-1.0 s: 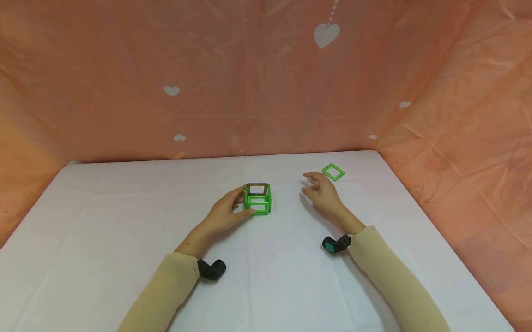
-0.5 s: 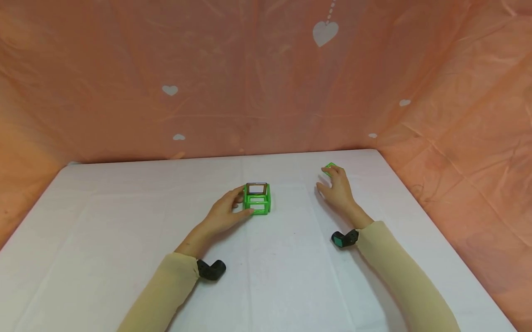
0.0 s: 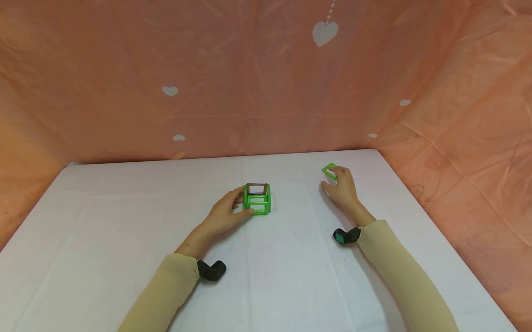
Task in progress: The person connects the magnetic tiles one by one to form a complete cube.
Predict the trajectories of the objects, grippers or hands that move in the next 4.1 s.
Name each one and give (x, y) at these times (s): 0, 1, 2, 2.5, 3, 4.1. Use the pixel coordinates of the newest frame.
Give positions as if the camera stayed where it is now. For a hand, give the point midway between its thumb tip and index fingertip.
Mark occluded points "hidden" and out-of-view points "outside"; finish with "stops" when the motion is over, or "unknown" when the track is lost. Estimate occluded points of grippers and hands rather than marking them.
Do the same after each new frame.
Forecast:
green square magnetic tile: (332, 172) (332, 171) (328, 175) (322, 172) (314, 170) (292, 173)
right hand: (323, 176) (331, 172) (327, 175) (322, 173) (313, 172) (291, 174)

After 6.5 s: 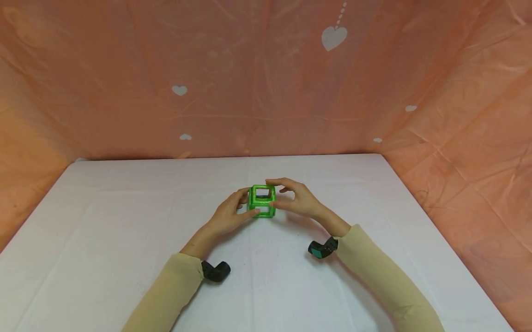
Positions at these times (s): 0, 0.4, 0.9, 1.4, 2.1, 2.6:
left hand: (252, 199) (246, 192) (245, 184) (249, 186) stops
right hand: (266, 193) (273, 185) (270, 187) stops

